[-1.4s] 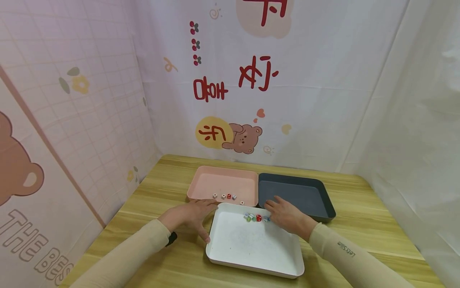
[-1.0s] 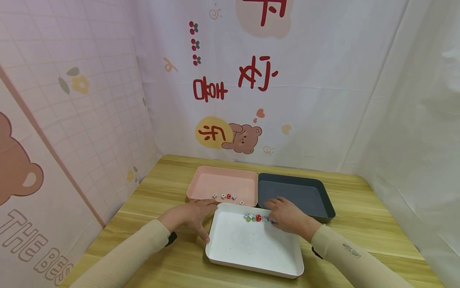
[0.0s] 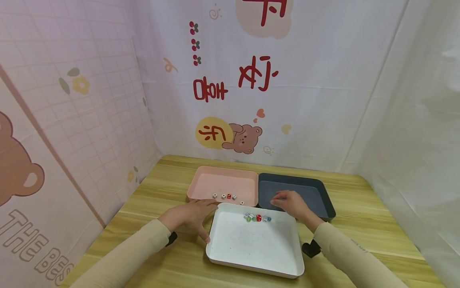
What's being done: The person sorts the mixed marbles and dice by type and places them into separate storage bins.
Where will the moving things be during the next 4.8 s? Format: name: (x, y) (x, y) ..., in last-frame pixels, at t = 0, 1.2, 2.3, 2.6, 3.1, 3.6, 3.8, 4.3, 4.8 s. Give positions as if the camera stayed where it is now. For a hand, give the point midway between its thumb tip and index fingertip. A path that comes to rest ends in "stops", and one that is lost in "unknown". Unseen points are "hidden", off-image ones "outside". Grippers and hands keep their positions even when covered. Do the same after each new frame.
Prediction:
right hand: (273, 203) (295, 199) (297, 197) (292, 195) (280, 199) (272, 209) (270, 213) (271, 221) (271, 224)

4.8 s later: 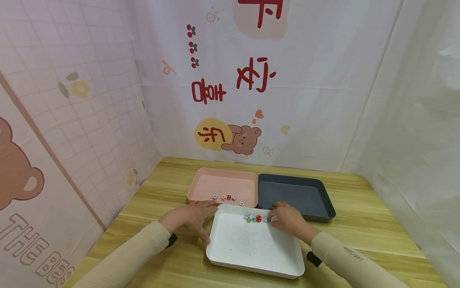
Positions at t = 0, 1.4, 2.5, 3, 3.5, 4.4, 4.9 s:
right hand: (271, 224) (272, 222) (280, 207) (289, 200) (297, 200) (299, 206) (300, 205)

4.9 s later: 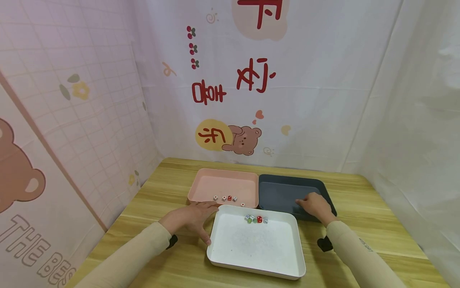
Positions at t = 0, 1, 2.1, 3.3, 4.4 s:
right hand: (301, 205) (279, 206) (268, 224) (270, 228) (270, 228)

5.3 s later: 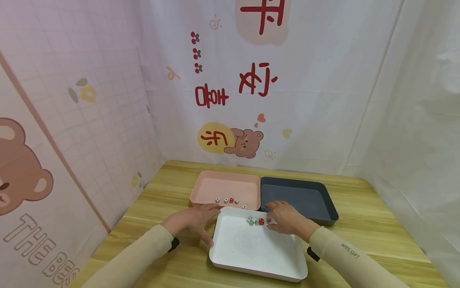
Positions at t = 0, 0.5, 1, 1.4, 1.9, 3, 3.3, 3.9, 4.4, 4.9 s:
white die: (269, 222) (269, 222) (268, 221) (265, 212) (259, 199) hidden hidden hidden hidden hidden
right hand: (269, 228) (269, 228) (270, 227) (265, 216) (259, 203) (258, 203) (261, 206) (262, 215) (263, 221) (262, 224)

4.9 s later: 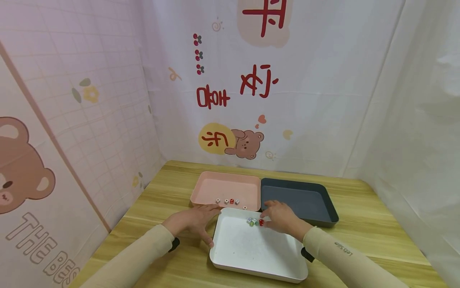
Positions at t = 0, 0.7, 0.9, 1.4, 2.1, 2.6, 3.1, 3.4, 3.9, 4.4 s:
red die: (262, 222) (264, 225) (266, 228) (265, 230) (266, 224) (262, 217) (260, 209) (259, 204) (256, 200) (249, 209)
right hand: (263, 225) (265, 229) (267, 232) (266, 235) (268, 229) (263, 222) (262, 215) (261, 210) (257, 206) (255, 204)

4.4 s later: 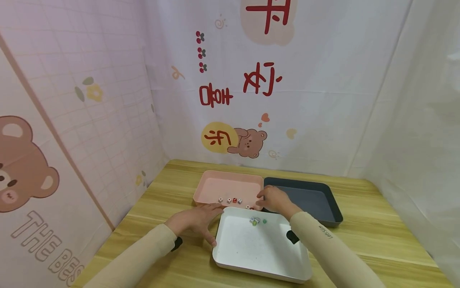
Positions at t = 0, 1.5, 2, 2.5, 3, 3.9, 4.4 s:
right hand: (258, 203) (268, 220) (269, 224) stops

